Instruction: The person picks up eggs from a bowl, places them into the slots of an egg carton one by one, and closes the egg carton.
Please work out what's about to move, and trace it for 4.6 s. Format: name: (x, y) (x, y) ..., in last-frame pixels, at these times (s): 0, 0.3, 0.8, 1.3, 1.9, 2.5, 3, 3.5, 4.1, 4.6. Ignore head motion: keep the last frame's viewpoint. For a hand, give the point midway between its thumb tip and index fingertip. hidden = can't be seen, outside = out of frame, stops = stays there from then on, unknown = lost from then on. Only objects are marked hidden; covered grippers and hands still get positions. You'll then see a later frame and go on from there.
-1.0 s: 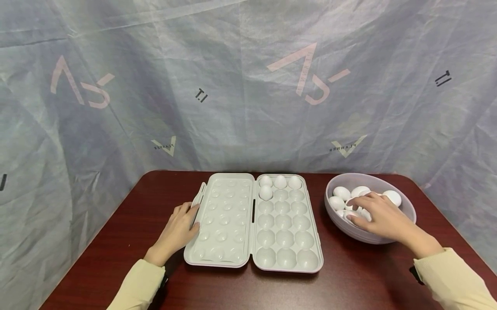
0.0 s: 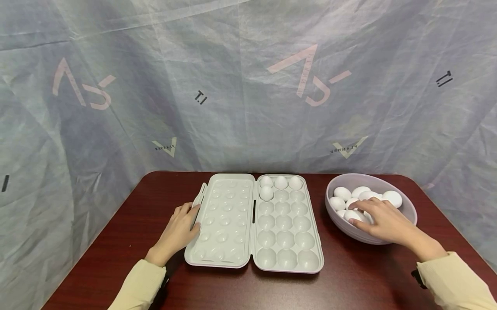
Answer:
white egg: (355, 216) (356, 215) (347, 202) (320, 193) (297, 191) (285, 193) stops
right hand: (351, 217) (350, 214) (345, 202) (315, 194) (294, 192) (282, 194) (279, 196) (280, 196) (278, 196) (278, 190)

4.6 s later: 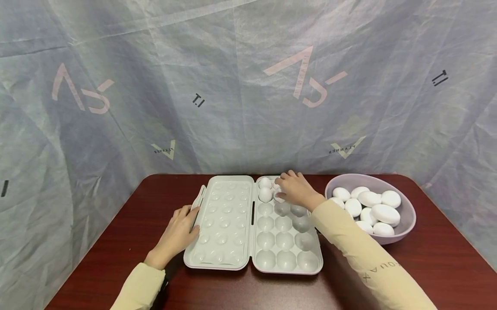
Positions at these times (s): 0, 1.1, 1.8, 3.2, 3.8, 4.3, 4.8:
white egg: (370, 199) hidden (366, 197) (364, 195) (355, 187) (331, 181) (309, 183)
right hand: (277, 191) (337, 186) (361, 196) (361, 193) (352, 186) (328, 179) (307, 182)

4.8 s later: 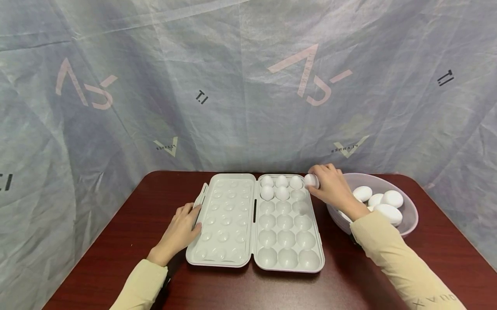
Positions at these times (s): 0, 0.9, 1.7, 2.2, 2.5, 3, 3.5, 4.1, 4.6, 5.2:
white egg: (311, 182) (299, 189) (298, 192) stops
right hand: (310, 181) (298, 189) (297, 192) (297, 191) (297, 189) (314, 186) (343, 192) (367, 203) (375, 212) (378, 212)

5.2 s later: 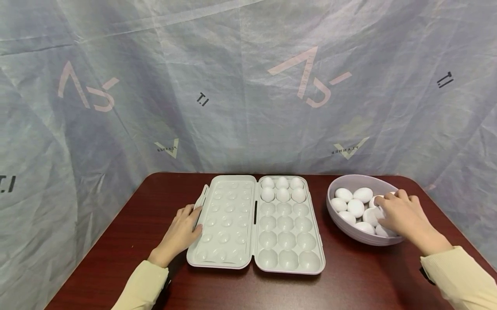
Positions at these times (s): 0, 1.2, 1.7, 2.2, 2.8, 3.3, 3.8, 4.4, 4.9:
white egg: (385, 212) (366, 199) (339, 189) (310, 192) (284, 198) (273, 201) (269, 202) (268, 207) (267, 207)
right hand: (378, 213) (362, 198) (337, 188) (307, 190) (280, 200) (270, 202) (267, 204) (266, 209) (266, 208)

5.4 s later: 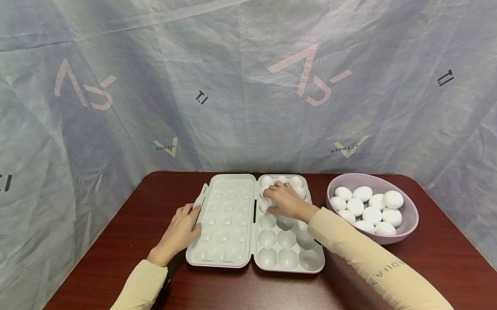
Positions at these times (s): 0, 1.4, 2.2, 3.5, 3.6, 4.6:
right hand: (266, 206) (339, 189) (380, 197) (387, 200) stops

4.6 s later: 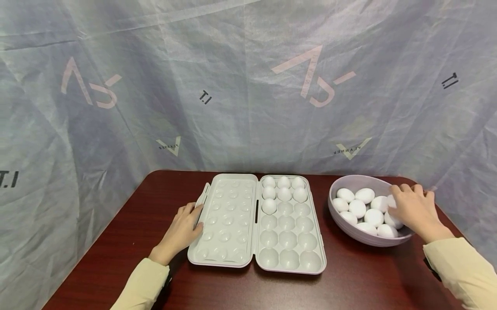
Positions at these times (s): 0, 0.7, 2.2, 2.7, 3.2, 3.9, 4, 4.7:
white egg: (394, 201) (387, 199) (315, 191) (295, 200) (286, 205) stops
right hand: (392, 200) (386, 198) (312, 191) (293, 201) (284, 205) stops

